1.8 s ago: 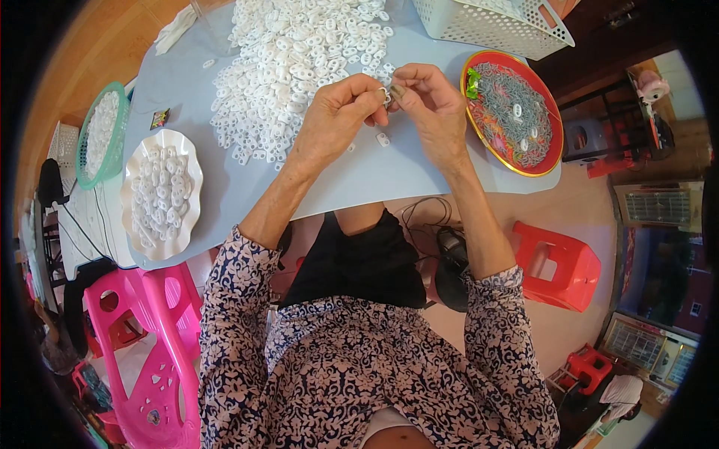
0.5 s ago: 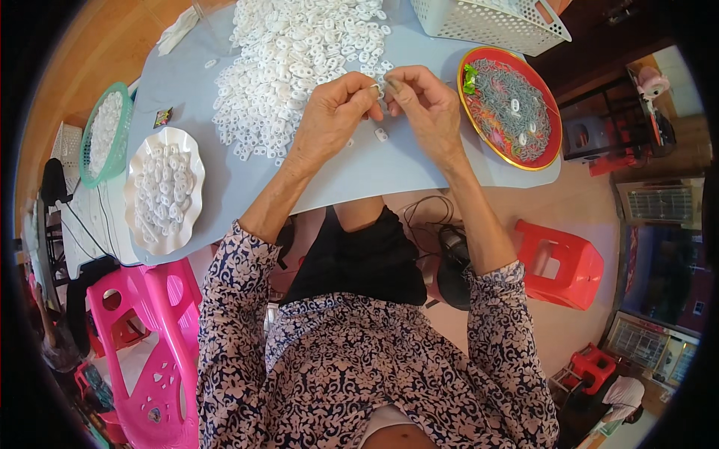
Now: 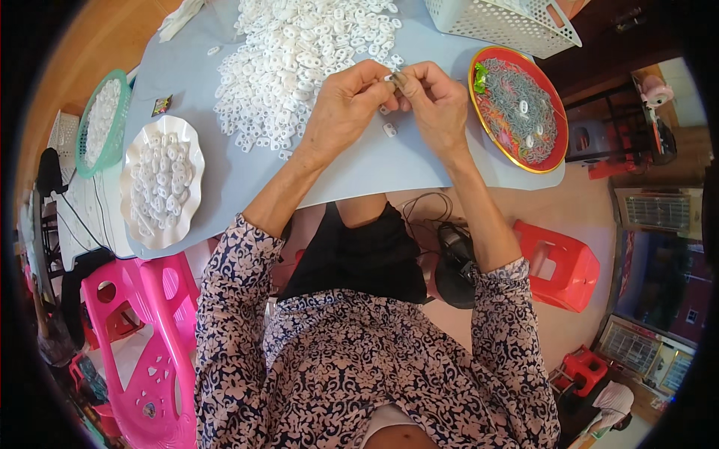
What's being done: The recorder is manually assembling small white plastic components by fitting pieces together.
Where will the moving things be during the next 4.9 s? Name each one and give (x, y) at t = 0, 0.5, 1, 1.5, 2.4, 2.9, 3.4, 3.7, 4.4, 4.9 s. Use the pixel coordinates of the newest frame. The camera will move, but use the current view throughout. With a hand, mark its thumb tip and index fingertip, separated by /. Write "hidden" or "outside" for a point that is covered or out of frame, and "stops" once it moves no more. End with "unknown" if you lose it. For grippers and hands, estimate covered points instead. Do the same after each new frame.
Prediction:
small white plastic piece: (391, 79) (393, 78) (409, 74) (405, 71) (406, 71) (407, 70) (414, 70) (406, 72) stops
left hand: (389, 84)/(398, 87) (389, 85)/(398, 90) (339, 69)/(343, 66) (365, 111)/(370, 101) (383, 134)/(384, 123) (373, 121)/(385, 111) (369, 117)/(372, 112) (333, 76)/(337, 74) (344, 88)/(354, 75) (353, 72)/(357, 66)
right hand: (400, 74)/(397, 82) (399, 79)/(396, 82) (415, 70)/(408, 71) (407, 74)/(402, 72) (408, 72)/(404, 72) (408, 73)/(405, 72) (416, 72)/(410, 67) (412, 72)/(406, 69) (408, 74)/(403, 74) (406, 77)/(401, 75)

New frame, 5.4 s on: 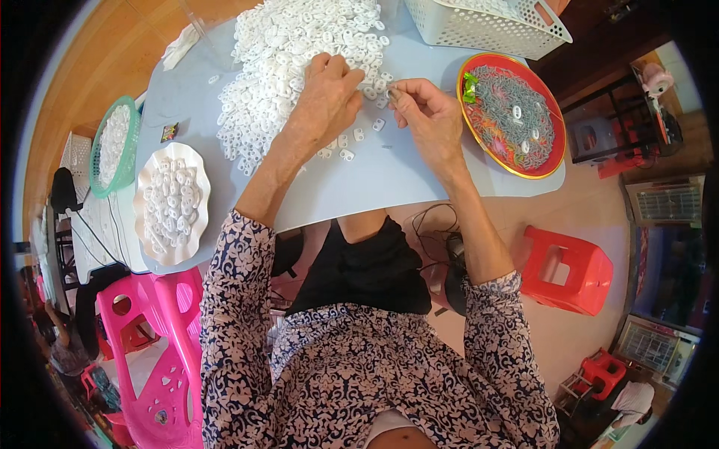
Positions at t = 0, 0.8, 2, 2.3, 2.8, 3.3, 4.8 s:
small white plastic piece: (392, 93) (366, 71) (343, 82) (343, 88) (341, 89) (342, 89) (345, 83)
small white plastic piece: hidden (344, 85) (331, 78) (333, 79) (334, 75) (335, 75) (343, 75)
left hand: (352, 95)/(361, 80) (340, 89)/(345, 91) (318, 80)/(331, 91) (317, 80)/(329, 93) (319, 78)/(332, 88) (319, 80)/(333, 89) (326, 82)/(337, 93)
right hand: (395, 95)/(391, 93) (374, 66)/(363, 70) (352, 83)/(346, 72) stops

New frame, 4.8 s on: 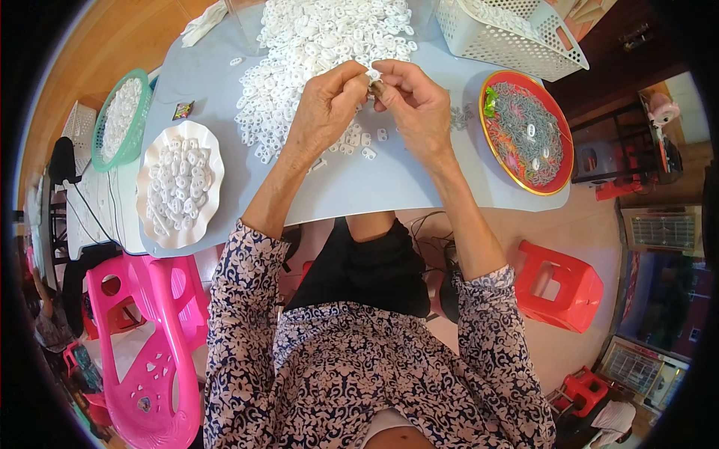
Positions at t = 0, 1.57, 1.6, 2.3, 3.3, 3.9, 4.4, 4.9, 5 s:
small white plastic piece: (374, 83) (374, 99) (374, 100) (377, 88) hidden hidden hidden hidden hidden
small white plastic piece: (373, 74) (372, 95) (372, 96) (376, 84) hidden hidden hidden hidden hidden
left hand: (356, 79)/(364, 91) (358, 92)/(360, 107) (359, 93)/(360, 107) (362, 85)/(367, 93) (320, 73)/(336, 71) (355, 85)/(362, 92) stops
right hand: (377, 86)/(375, 68) (365, 108)/(372, 92) (366, 108)/(373, 93) (377, 92)/(374, 83) (379, 100)/(380, 96) (373, 81)/(372, 88) (397, 78)/(398, 82) (420, 102)/(414, 96) (426, 97)/(420, 90)

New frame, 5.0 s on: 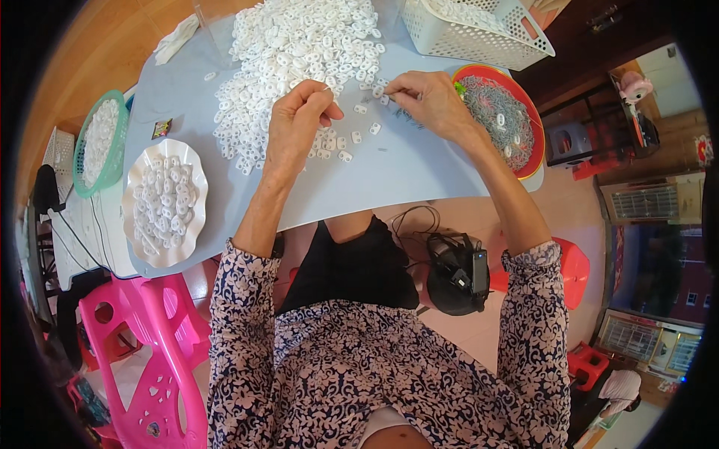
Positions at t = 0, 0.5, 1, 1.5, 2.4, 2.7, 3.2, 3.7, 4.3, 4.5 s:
small white plastic piece: (329, 90) (330, 90) (333, 94) (349, 105) stops
left hand: (326, 93)/(336, 102) (327, 94)/(338, 103) (331, 97)/(340, 106) (342, 105)/(349, 114) (342, 110)/(346, 120) (344, 109)/(346, 120) (346, 111)/(349, 123) (347, 108)/(350, 119) (349, 110)/(354, 120) (349, 106)/(354, 115)
right hand: (397, 97)/(390, 90) (391, 99)/(387, 95) (382, 100)/(384, 96) (360, 102)/(354, 101) (357, 106)/(356, 96) (358, 104)/(358, 95) (358, 105)/(356, 101) (361, 101)/(356, 103) stops

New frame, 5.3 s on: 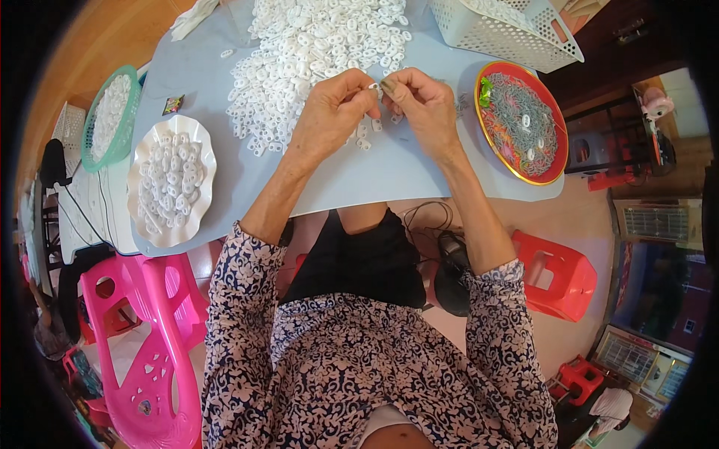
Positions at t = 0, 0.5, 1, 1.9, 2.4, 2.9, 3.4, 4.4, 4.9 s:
small white plastic piece: (376, 89) (394, 78) (424, 71) (416, 75) (416, 74) (433, 70) (398, 85) (405, 81) (396, 88)
left hand: (372, 93)/(374, 99) (359, 85)/(363, 85) (384, 112)/(386, 106) (362, 78)/(364, 77) (340, 60)/(342, 59) (395, 82)/(390, 77) (378, 88)/(376, 90) (385, 87)/(391, 77) (381, 80)/(387, 74)
right hand: (387, 83)/(383, 91) (400, 74)/(397, 79) (423, 73)/(417, 70) (419, 78)/(414, 72) (422, 78)/(416, 68) (437, 70)/(431, 65) (405, 82)/(394, 81) (414, 79)/(402, 77) (406, 84)/(400, 78)

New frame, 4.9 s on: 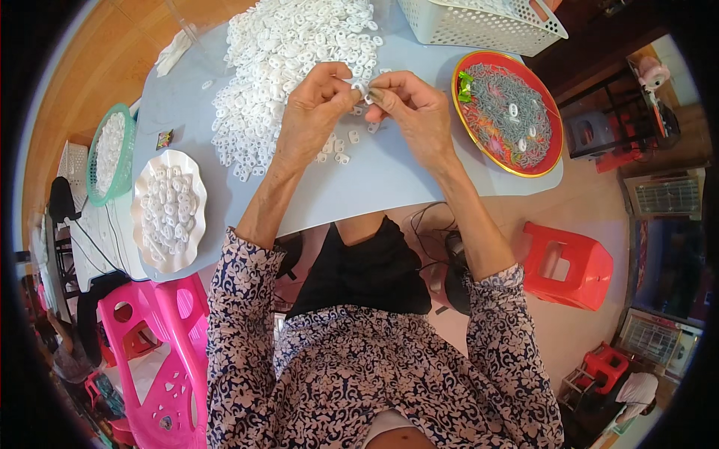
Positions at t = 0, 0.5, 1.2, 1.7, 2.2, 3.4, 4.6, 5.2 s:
small white plastic piece: (358, 86) (356, 84) (365, 88) (363, 94) (367, 103) hidden hidden hidden
left hand: (353, 91)/(359, 84) (342, 83)/(351, 79) (353, 89)/(360, 88) (351, 90)/(357, 108) (355, 97)/(355, 114) (281, 61)/(310, 79) (318, 66)/(335, 92) (328, 68)/(339, 95)
right hand: (378, 91)/(372, 86) (375, 100)/(371, 85) (375, 101)/(367, 80) (359, 111)/(361, 88) (361, 117)/(367, 102) (378, 82)/(375, 77) (392, 98)/(385, 89) (389, 106)/(390, 98)

